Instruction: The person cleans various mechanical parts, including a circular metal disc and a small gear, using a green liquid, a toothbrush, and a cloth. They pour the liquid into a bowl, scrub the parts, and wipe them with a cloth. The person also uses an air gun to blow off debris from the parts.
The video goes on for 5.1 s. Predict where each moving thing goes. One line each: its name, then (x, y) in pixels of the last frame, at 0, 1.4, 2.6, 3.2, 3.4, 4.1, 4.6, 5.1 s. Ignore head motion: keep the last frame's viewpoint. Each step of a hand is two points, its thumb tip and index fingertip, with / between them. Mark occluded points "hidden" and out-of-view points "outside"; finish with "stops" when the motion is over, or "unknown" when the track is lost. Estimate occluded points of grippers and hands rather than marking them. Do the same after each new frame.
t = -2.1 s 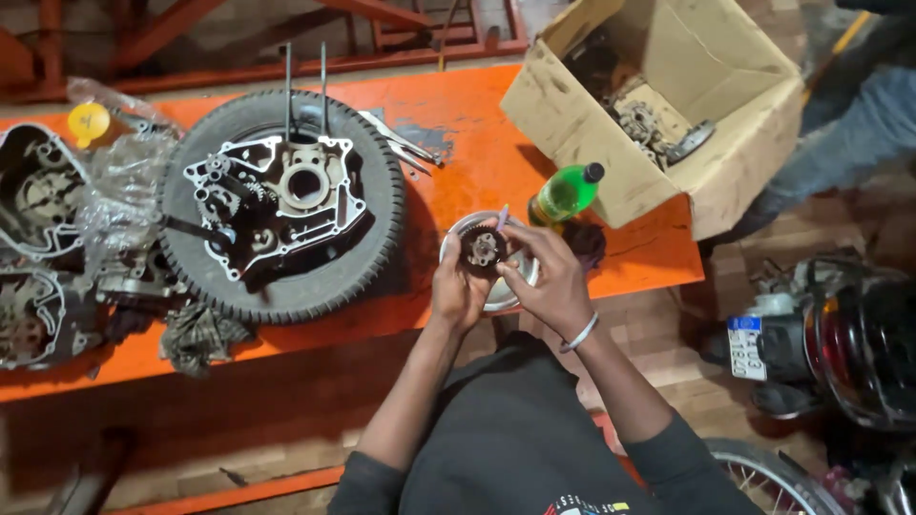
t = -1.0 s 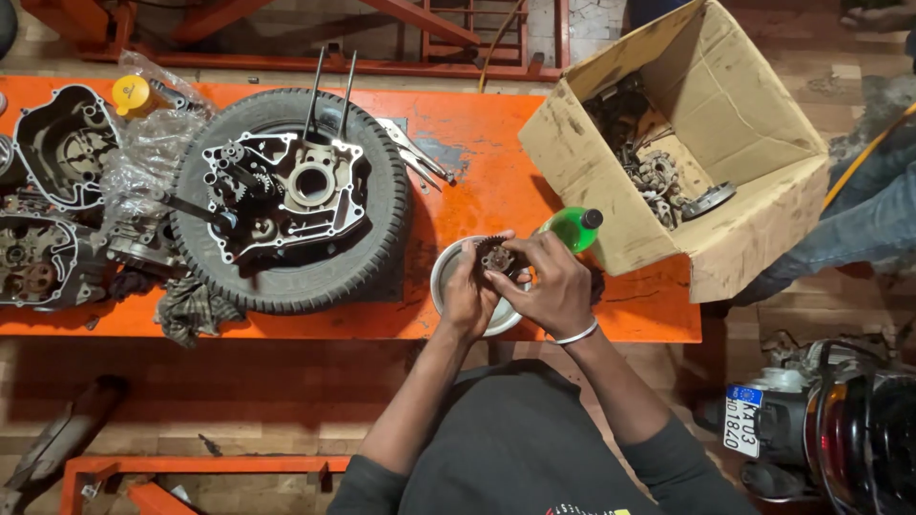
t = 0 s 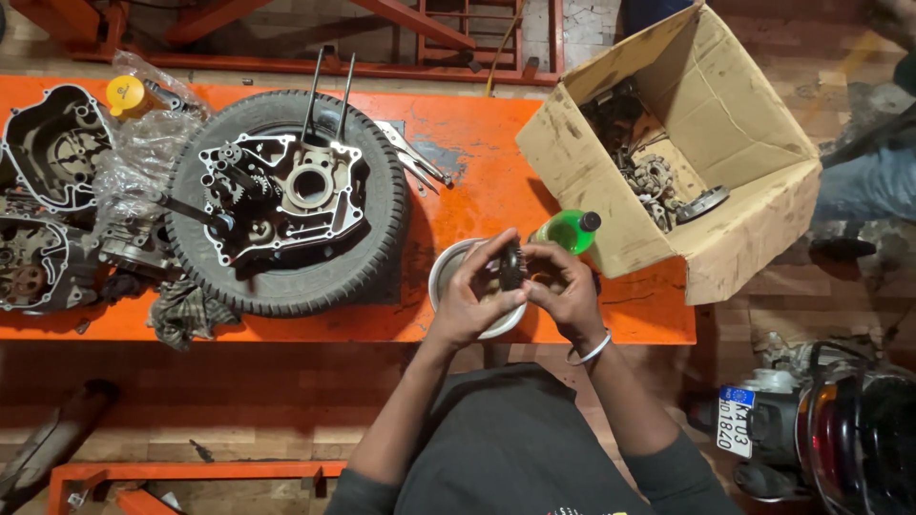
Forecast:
small dark metal gear: (511, 266) (482, 266) (489, 260) (485, 263) (486, 253) (468, 248) (488, 263) (474, 258)
green plastic bottle: (567, 233) (559, 237) (616, 192) (635, 247) (628, 256) (621, 248) (616, 256) (611, 250)
left hand: (526, 298)/(513, 235) (458, 253)/(491, 239) (494, 258)/(492, 241) (462, 234)/(486, 254) (477, 232)/(482, 238) (456, 223)/(481, 224) (481, 236)/(494, 246) (472, 236)/(480, 244)
right hand: (523, 284)/(524, 252) (551, 249)/(560, 222) (597, 216)/(604, 184) (572, 277)/(593, 250) (566, 280)/(584, 256) (561, 277)/(582, 248) (549, 281)/(567, 268) (548, 275)/(565, 256)

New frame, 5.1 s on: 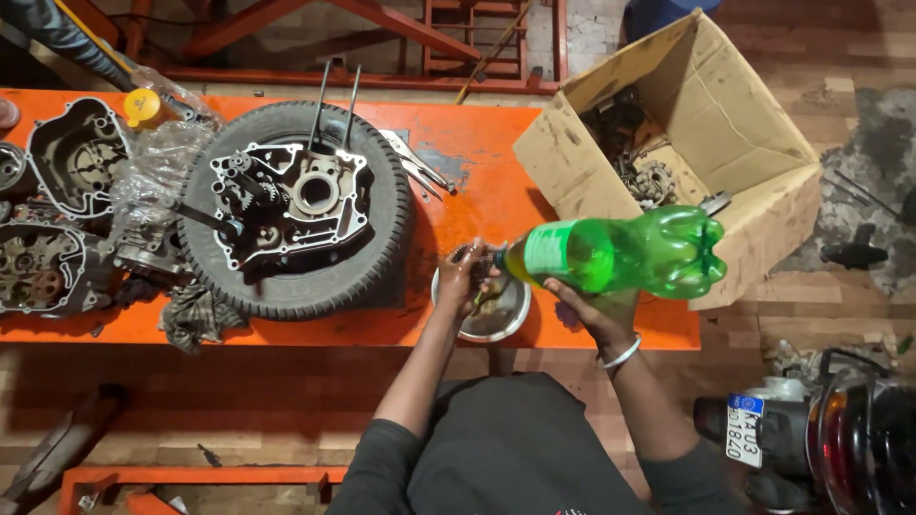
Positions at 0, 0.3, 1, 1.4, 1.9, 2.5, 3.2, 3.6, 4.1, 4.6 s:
small dark metal gear: (479, 263) (474, 264) (463, 275) (459, 285) (458, 289) (484, 279) (487, 272) (478, 271) (481, 271) (486, 266)
green plastic bottle: (613, 255) (621, 240) (555, 247) (552, 229) stops
green and purple toothbrush: (499, 261) (499, 261) (499, 261) (493, 268) (502, 276) (509, 303) (538, 306) (535, 317) (538, 304) (520, 317)
left hand: (477, 242)/(486, 250) (455, 242)/(488, 248) (443, 256)/(471, 256) (437, 268)/(469, 265) (434, 276)/(461, 267) (458, 266)/(487, 258) (468, 252)/(496, 247) (454, 254)/(483, 247) (460, 258)/(482, 251) (463, 251)/(489, 243)
right hand: (552, 280)/(568, 261) (564, 259)/(584, 241) (544, 258)/(562, 220) (501, 239)/(500, 227) (503, 288)/(504, 282) (512, 330)/(499, 299) (526, 317)/(521, 281) (523, 339)/(518, 303) (528, 322)/(524, 308) (515, 335)/(504, 301)

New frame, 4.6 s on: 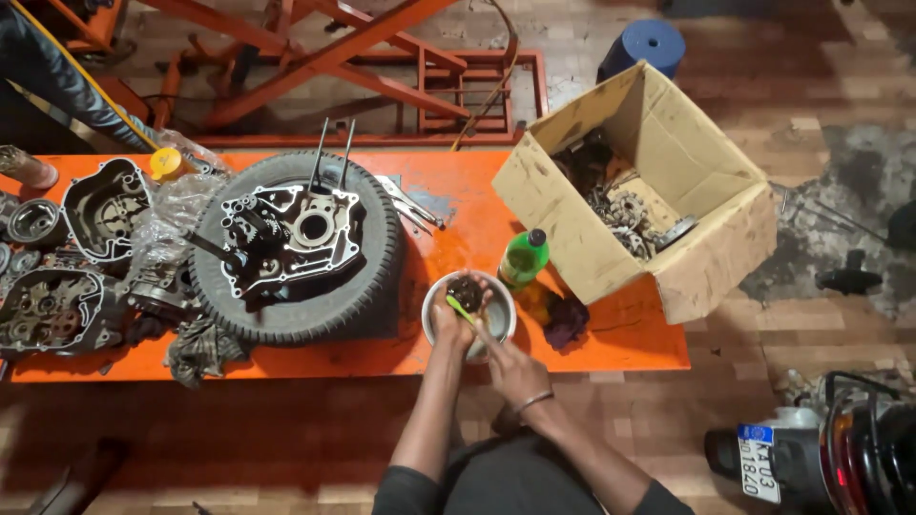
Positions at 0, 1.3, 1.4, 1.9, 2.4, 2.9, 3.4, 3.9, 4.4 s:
small dark metal gear: (464, 295) (441, 297) (440, 303) (436, 312) (464, 303) (462, 295) (461, 298) (468, 300) (434, 306)
green and purple toothbrush: (477, 325) (494, 306) (489, 331) (493, 316) (475, 329) (478, 325) (492, 315) (485, 304) (464, 323)
left hand: (442, 282)/(466, 273) (409, 282)/(436, 279) (412, 281)/(435, 282) (408, 288)/(440, 293) (441, 286)/(467, 277) (441, 279)/(467, 270) (442, 276)/(474, 272) (451, 276)/(482, 277) (410, 299)/(430, 274)
right hand: (492, 358)/(479, 324) (507, 327)/(501, 301) (497, 331)/(488, 323) (508, 331)/(495, 311) (493, 361)/(479, 323) (505, 359)/(486, 323) (516, 348)/(497, 311) (506, 340)/(490, 303) (475, 330)/(477, 329)

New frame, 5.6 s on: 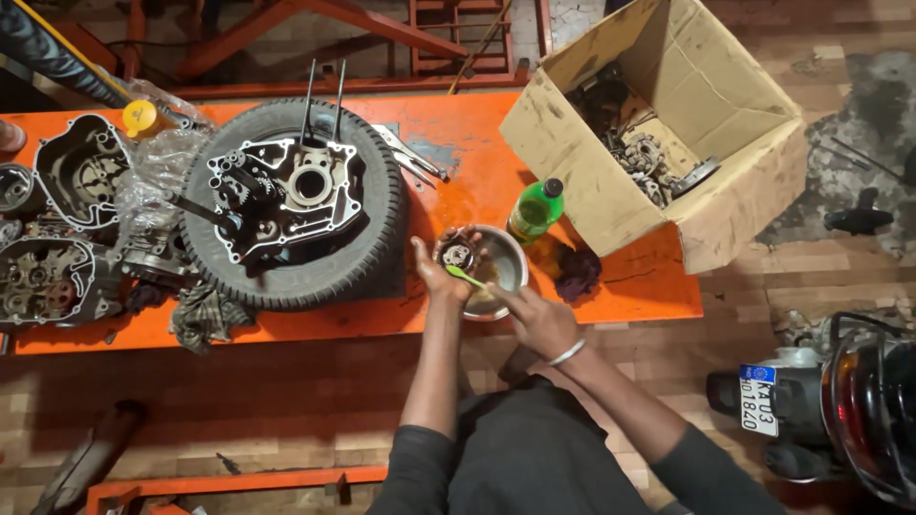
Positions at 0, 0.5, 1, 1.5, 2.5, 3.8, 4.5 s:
small dark metal gear: (458, 257) (455, 262) (459, 256) (461, 257) (442, 271) (464, 258) (456, 261)
green and purple toothbrush: (482, 286) (480, 293) (498, 269) (474, 270) (491, 278) (495, 258) (500, 276)
left hand: (410, 239)/(452, 231) (427, 246)/(449, 238) (443, 239)/(456, 228) (440, 241)/(451, 229) (426, 261)/(431, 254) (442, 245)/(461, 241) (444, 254)/(451, 251)
right hand: (514, 311)/(494, 281) (499, 319)/(489, 292) (520, 303)/(508, 276) (495, 306)/(480, 275) (501, 298)/(493, 277) (509, 275)/(499, 251) (515, 296)/(508, 278)

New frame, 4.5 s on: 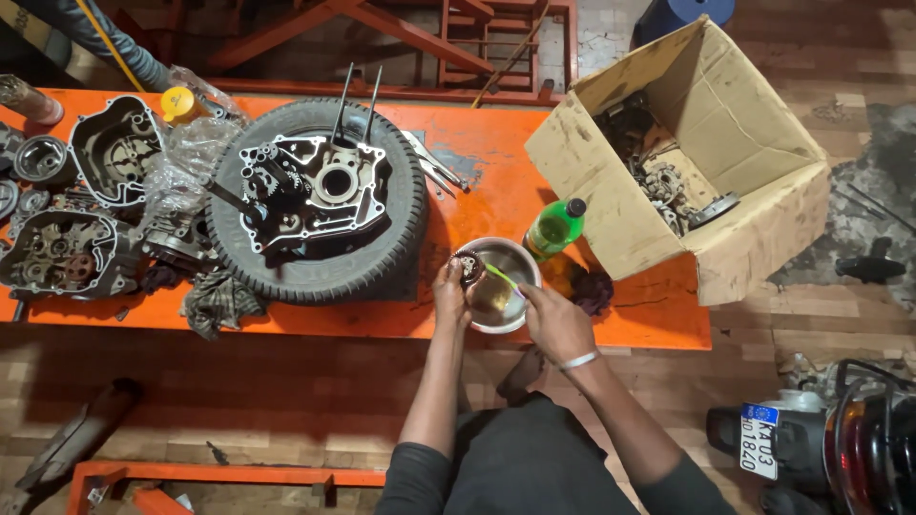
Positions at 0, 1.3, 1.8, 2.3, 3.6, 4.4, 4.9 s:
small dark metal gear: (467, 267) (461, 271) (467, 268) (466, 260) (485, 275) (478, 285) (477, 282)
green and purple toothbrush: (512, 285) (496, 290) (497, 268) (508, 283) (522, 282) (502, 305) (492, 304)
left hand: (456, 260)/(463, 258) (465, 260)/(459, 252) (483, 270)/(472, 248) (465, 266)/(463, 241) (465, 244)/(492, 256) (457, 254)/(479, 270) (452, 260)/(481, 260)
right hand: (526, 306)/(520, 288) (506, 298)/(501, 290) (520, 288)/(512, 268) (524, 310)/(518, 286) (545, 305)/(536, 284) (512, 327)/(510, 301) (508, 329)/(502, 306)

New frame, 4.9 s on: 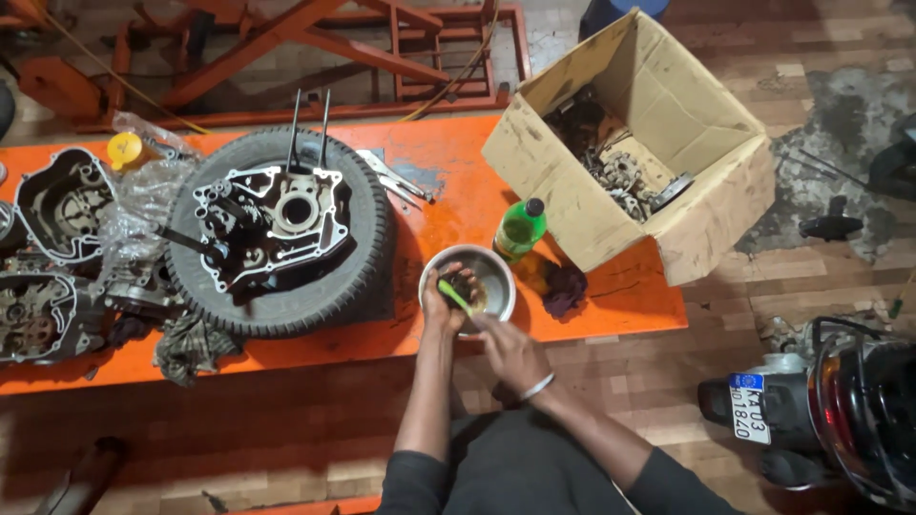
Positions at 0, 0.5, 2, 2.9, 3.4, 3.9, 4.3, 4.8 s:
small dark metal gear: (457, 289) (457, 293) (462, 292) (434, 283) (434, 279) (431, 281) (451, 277) (466, 273)
green plastic bottle: (520, 229) (520, 229) (520, 229) (520, 229) (512, 229) (543, 261) (562, 289) (609, 264)
green and purple toothbrush: (469, 310) (485, 297) (492, 305) (497, 315) (472, 312) stops
left hand: (429, 270)/(457, 266) (433, 265)/(468, 269) (435, 266)/(468, 263) (402, 268)/(427, 262) (442, 270)/(440, 260) (403, 269)/(435, 272) (473, 273)/(457, 265) (480, 271)/(474, 255)
right hand: (487, 334)/(479, 311) (492, 316)/(484, 296) (502, 325)/(498, 300) (505, 332)/(501, 309) (472, 254)/(472, 241) (539, 287)/(540, 247) (575, 266)/(542, 281) (564, 286)/(577, 262)

